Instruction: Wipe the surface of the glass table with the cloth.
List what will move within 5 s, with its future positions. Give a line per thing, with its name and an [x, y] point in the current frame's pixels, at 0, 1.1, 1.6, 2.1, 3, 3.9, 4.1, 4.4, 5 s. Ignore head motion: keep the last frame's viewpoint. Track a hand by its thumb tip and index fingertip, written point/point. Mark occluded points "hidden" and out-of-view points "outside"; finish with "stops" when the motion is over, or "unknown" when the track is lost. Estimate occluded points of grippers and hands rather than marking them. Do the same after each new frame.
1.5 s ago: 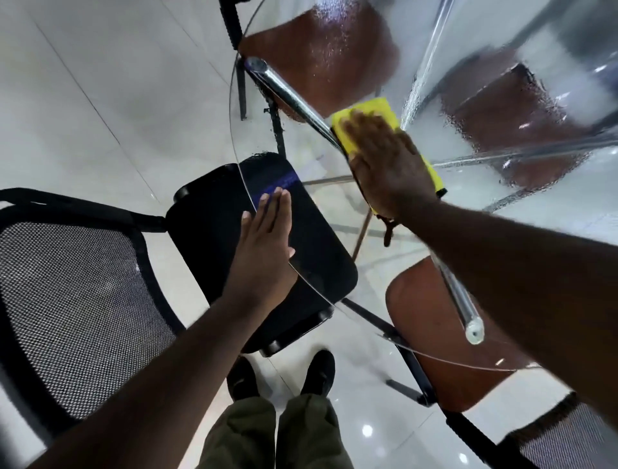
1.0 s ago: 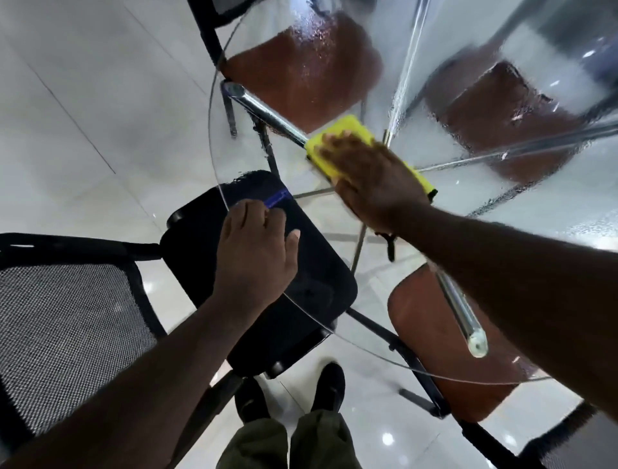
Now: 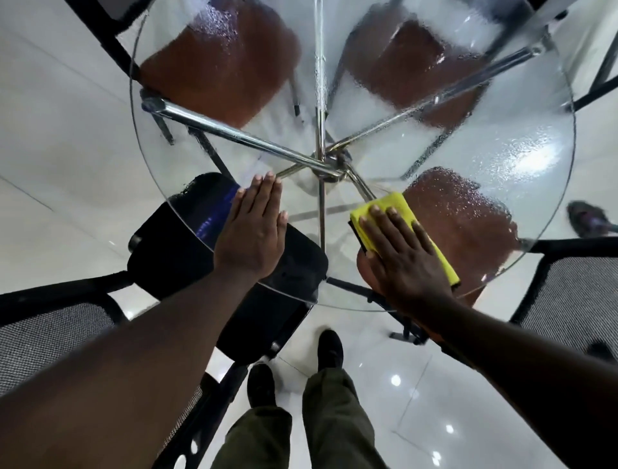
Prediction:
yellow cloth with black trim: [401, 237] [371, 223] [361, 194] [337, 156] [381, 163] [413, 219] [403, 187] [388, 222] [431, 210]
right hand: [373, 253]/[368, 216] [345, 236]/[335, 201] [329, 213]/[321, 176] [306, 168]/[297, 133] [351, 161]/[360, 128] [380, 217]/[384, 180] [363, 192]/[373, 157] [363, 238]/[353, 205] [400, 202]/[413, 169]

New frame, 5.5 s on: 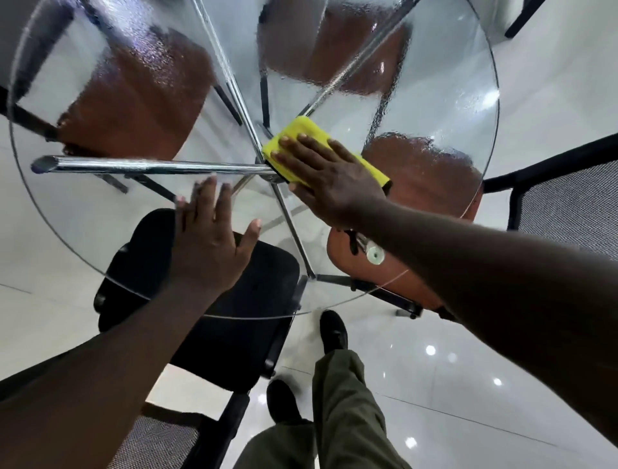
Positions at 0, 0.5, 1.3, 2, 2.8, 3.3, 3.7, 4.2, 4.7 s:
yellow cloth with black trim: [319, 161] [332, 133] [333, 133] [385, 199] [465, 161] [476, 142] [448, 151] [468, 187] [448, 218]
left hand: [255, 217]/[224, 181] [288, 216]/[260, 173] [286, 216]/[260, 174] [289, 216]/[262, 173] stops
right hand: [300, 185]/[286, 151] [311, 162]/[291, 130] [316, 159]/[300, 128] [358, 216]/[351, 179] [437, 170]/[456, 144] [448, 145]/[469, 118] [423, 152]/[428, 120] [460, 177]/[488, 151] [457, 204]/[490, 196]

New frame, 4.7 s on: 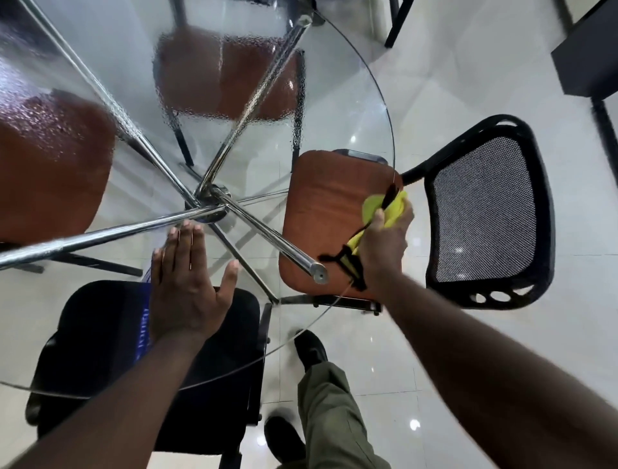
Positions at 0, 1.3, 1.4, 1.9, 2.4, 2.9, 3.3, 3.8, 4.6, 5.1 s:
yellow cloth with black trim: [375, 224] [384, 193] [387, 163] [334, 293] [318, 354] [165, 357] [13, 357] outside outside outside
left hand: [230, 263]/[191, 226] [229, 263]/[190, 227] [230, 262]/[191, 226] [228, 263]/[192, 227] [175, 353]/[132, 332] outside outside outside [41, 395]/outside [110, 361]/outside
right hand: [378, 211]/[402, 197] [388, 176]/[409, 165] [393, 151]/[411, 138] [346, 276]/[375, 266] [308, 379]/[304, 337] [184, 396]/[140, 409] [33, 431]/[64, 385] [4, 418]/[20, 387] [8, 356]/outside outside

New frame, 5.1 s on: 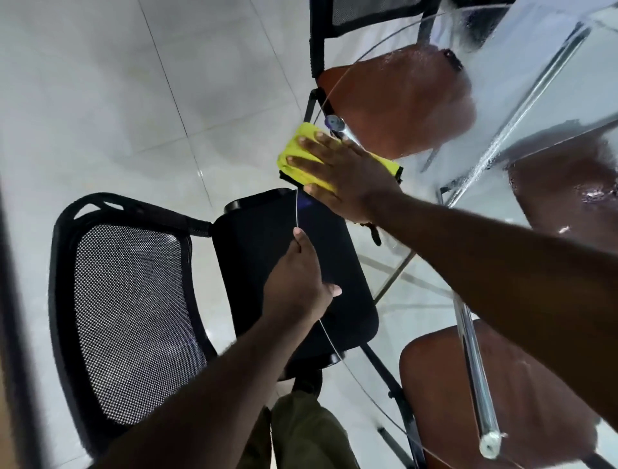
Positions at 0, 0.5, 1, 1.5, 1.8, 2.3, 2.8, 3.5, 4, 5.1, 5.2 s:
yellow cloth with black trim: [330, 166] [341, 172] [466, 238] [448, 247] [501, 305] [308, 341] outside outside outside [378, 194] [381, 196]
left hand: [338, 285]/[294, 224] [335, 284]/[295, 222] [338, 286]/[297, 222] [339, 289]/[296, 223] [338, 289]/[300, 224] [191, 334]/[196, 295] outside outside outside [339, 79]/[344, 73] [336, 80]/[341, 79]
right hand: [316, 188]/[300, 157] [317, 192]/[298, 165] [423, 230]/[436, 195] [415, 247]/[427, 213] [458, 288]/[490, 267] [302, 344]/[300, 292] unknown

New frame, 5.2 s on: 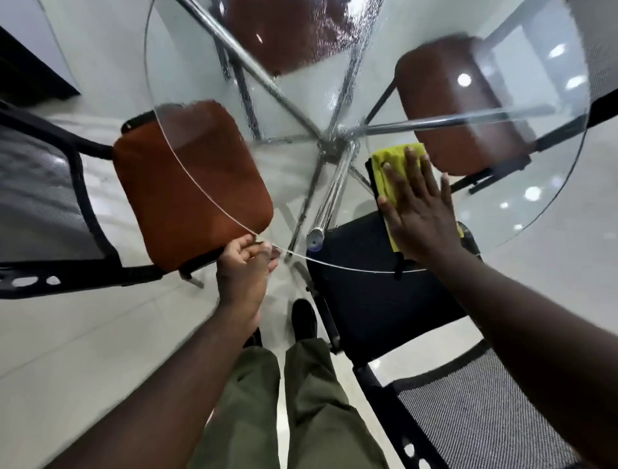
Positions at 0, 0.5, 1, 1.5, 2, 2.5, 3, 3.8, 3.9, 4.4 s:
yellow cloth with black trim: [408, 191] [332, 208] [274, 198] [300, 214] [304, 225] [265, 207] [244, 166] [338, 123] [321, 138] [332, 128]
left hand: [263, 245]/[257, 239] [253, 242]/[256, 242] [205, 236]/[219, 242] [190, 236]/[221, 250] [163, 224]/[205, 237] [185, 217]/[199, 228] [196, 224]/[186, 216] [234, 214]/[219, 205] [235, 208]/[221, 206] [285, 180]/[279, 140]
right hand: [381, 198]/[390, 161] [318, 233]/[299, 201] [260, 224]/[246, 192] [284, 243]/[266, 209] [287, 251]/[264, 217] [257, 239]/[230, 210] [229, 192]/[211, 159] [310, 134]/[313, 95] [300, 150]/[297, 113] [318, 138]/[315, 105]

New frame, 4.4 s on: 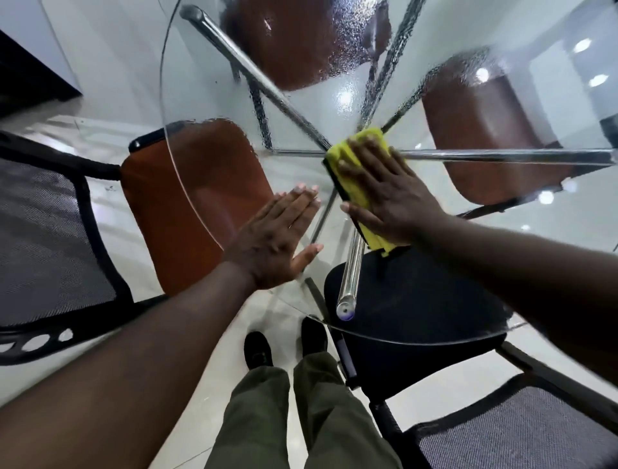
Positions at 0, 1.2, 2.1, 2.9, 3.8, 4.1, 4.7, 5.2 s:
yellow cloth with black trim: [370, 184] [454, 291] [392, 329] [376, 336] [403, 178] [414, 134] [268, 156] [228, 132]
left hand: [317, 241]/[310, 195] [316, 241]/[313, 196] [321, 242]/[315, 196] [319, 241]/[315, 198] [316, 238]/[314, 195] [316, 237]/[311, 197] [217, 233]/[219, 232] [204, 230]/[202, 223]
right hand: [354, 195]/[351, 155] [414, 279]/[452, 262] [417, 327]/[424, 338] [393, 330]/[416, 354] [377, 192]/[382, 152] [385, 133]/[398, 93] [243, 176]/[241, 132] [203, 161]/[193, 118]

